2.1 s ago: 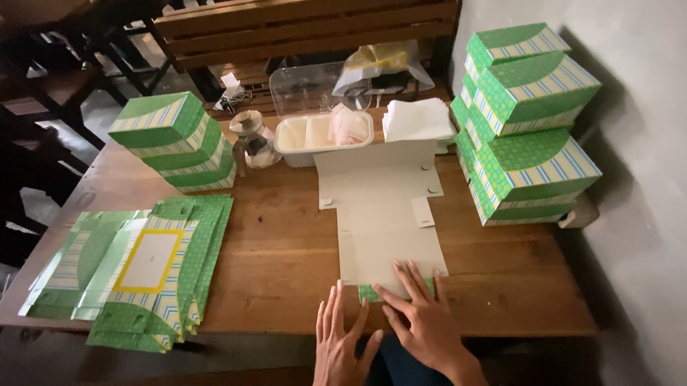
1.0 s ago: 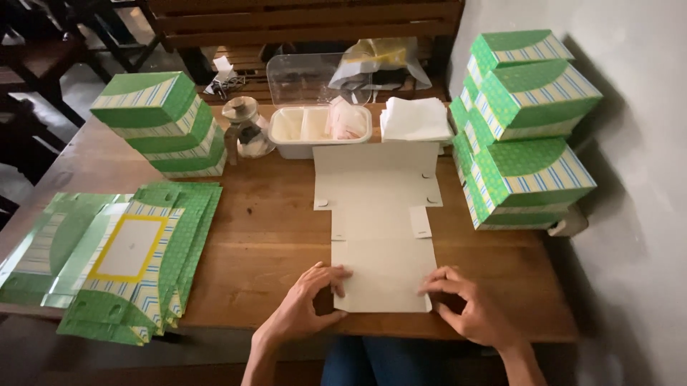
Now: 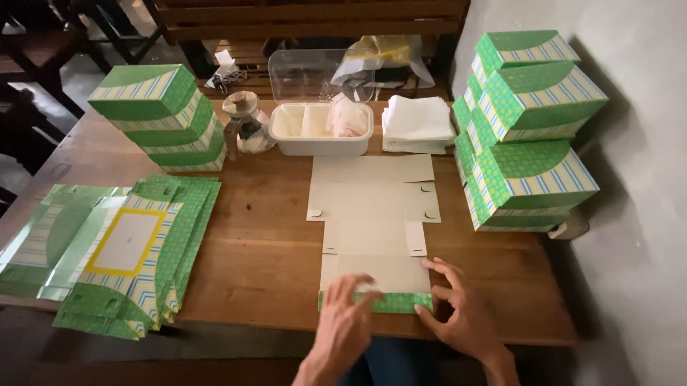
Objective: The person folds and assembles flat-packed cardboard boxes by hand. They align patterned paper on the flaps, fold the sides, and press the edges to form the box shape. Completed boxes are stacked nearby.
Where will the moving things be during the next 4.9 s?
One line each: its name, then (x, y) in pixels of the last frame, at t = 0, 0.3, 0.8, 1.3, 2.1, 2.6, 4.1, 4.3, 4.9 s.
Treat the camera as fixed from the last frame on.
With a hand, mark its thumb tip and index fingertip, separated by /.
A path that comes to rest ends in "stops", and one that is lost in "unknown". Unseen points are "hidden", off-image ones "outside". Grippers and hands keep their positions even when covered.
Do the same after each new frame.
left hand: (363, 307)/(381, 295) (394, 316)/(397, 311) (399, 318)/(400, 300) (396, 317)/(397, 305) (399, 317)/(400, 301) (398, 317)/(397, 308) (392, 320)/(392, 311) (376, 339)/(379, 322) (335, 307)/(320, 279)
right hand: (418, 304)/(440, 316) (415, 304)/(431, 303) (410, 331)/(409, 300) (400, 316)/(403, 281) (407, 337)/(407, 303) (399, 308)/(402, 274) (393, 290)/(377, 265) (376, 289)/(368, 264) (358, 297)/(358, 265)

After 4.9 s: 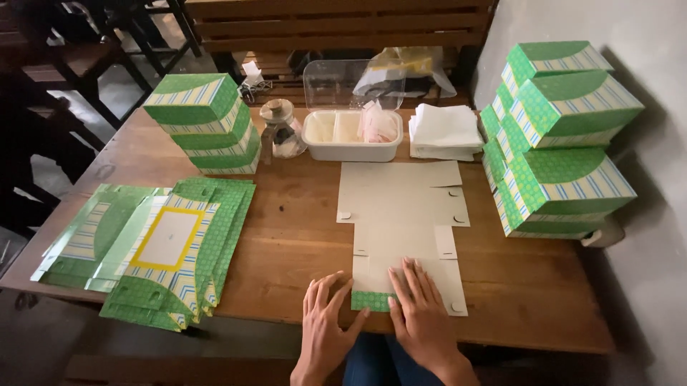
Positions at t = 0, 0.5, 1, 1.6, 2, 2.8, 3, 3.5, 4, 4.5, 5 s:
left hand: (367, 308)/(352, 281) (366, 310)/(359, 288) (366, 309)/(352, 288) (384, 324)/(380, 305) (381, 325)/(377, 308) (389, 333)/(373, 300) (385, 338)/(370, 304) (392, 315)/(377, 280) (395, 343)/(375, 302) (392, 320)/(379, 288) (389, 340)/(375, 307)

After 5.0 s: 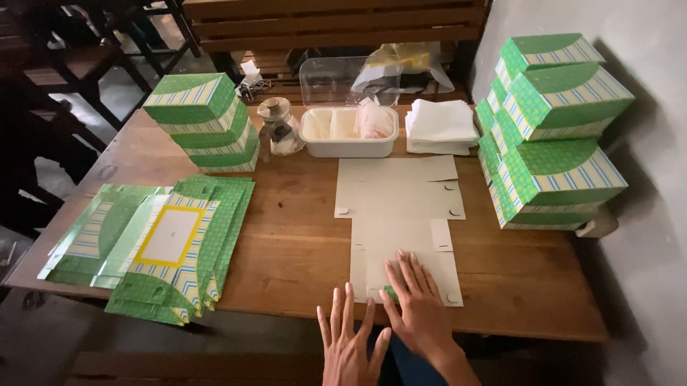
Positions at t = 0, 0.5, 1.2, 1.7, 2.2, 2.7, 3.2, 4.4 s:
flat cardboard box blank, white inside and green patterned outside: (400, 234) (402, 233) (403, 239) (405, 238) (407, 239) (403, 244) (402, 246) (400, 249)
left hand: (388, 331)/(374, 300) (378, 304)/(373, 286) (366, 317)/(368, 303) (367, 327)/(378, 324) (367, 320)/(382, 314) (372, 320)/(386, 315) (367, 320)/(389, 317) (435, 320)/(430, 278)
right hand: (382, 293)/(386, 260) (396, 291)/(394, 266) (467, 309)/(455, 295) (472, 313)/(465, 323) (466, 304)/(459, 311) (472, 308)/(452, 292) (464, 301)/(453, 285) (470, 294)/(475, 277)

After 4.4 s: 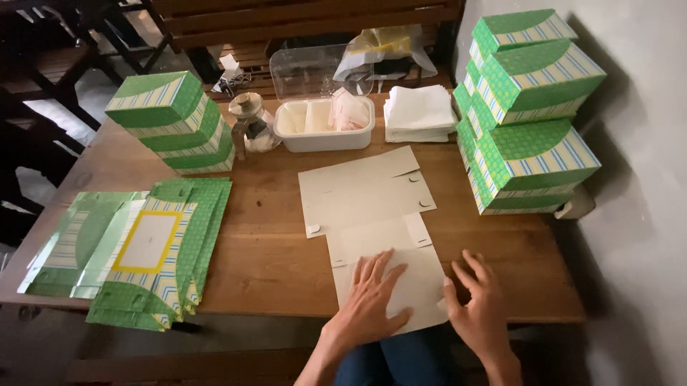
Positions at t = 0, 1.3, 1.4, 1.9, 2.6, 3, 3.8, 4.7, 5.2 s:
left hand: (410, 309)/(405, 268) (419, 312)/(408, 267) (422, 296)/(407, 271) (420, 281)/(403, 238) (426, 283)/(414, 239) (425, 281)/(407, 239) (430, 301)/(410, 242) (421, 303)/(414, 244) (407, 292)/(400, 238)
right hand: (446, 281)/(451, 264) (425, 302)/(416, 285) (429, 301)/(420, 287) (431, 285)/(431, 279) (422, 246)/(434, 248) (422, 255)/(428, 243) (429, 285)/(430, 257) (422, 311)/(422, 279) (416, 278)/(416, 245)

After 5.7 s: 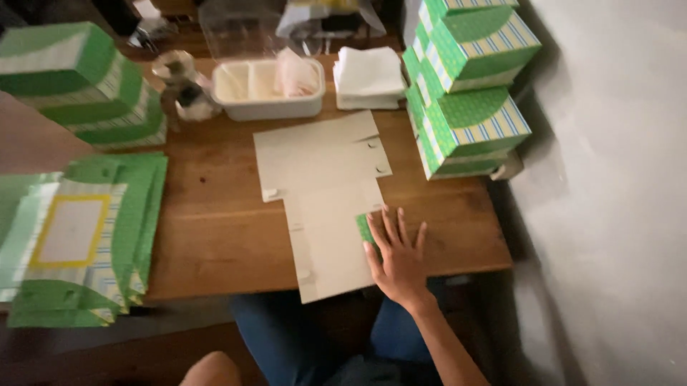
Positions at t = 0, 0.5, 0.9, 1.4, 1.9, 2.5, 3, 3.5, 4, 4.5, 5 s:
left hand: outside/(335, 374) (367, 240)/(370, 223) (363, 246)/(366, 219) (362, 246)/(363, 216) (361, 247)/(364, 216) (366, 244)/(362, 214) (363, 246)/(363, 215) (363, 243)/(361, 215) (349, 243)/(350, 210) (310, 270)/(284, 243) (341, 275)/(317, 238)
right hand: (365, 243)/(367, 216) (370, 244)/(367, 216) (370, 256)/(366, 227) (367, 257)/(368, 231) (360, 227)/(366, 204) (369, 279)/(369, 246) (363, 244)/(364, 214) (372, 280)/(370, 246) (355, 231)/(361, 212) (332, 244)/(345, 212) (338, 247)/(353, 216)

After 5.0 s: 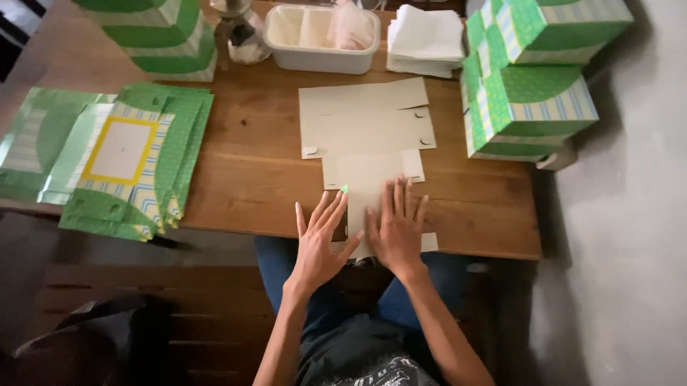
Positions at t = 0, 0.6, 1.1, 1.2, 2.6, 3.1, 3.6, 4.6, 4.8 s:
left hand: (365, 236)/(348, 196) (369, 238)/(365, 201) (367, 238)/(356, 198) (368, 238)/(356, 198) (372, 226)/(354, 198) (371, 270)/(356, 233) (371, 227)/(354, 201) (367, 258)/(352, 221) (371, 239)/(352, 207)

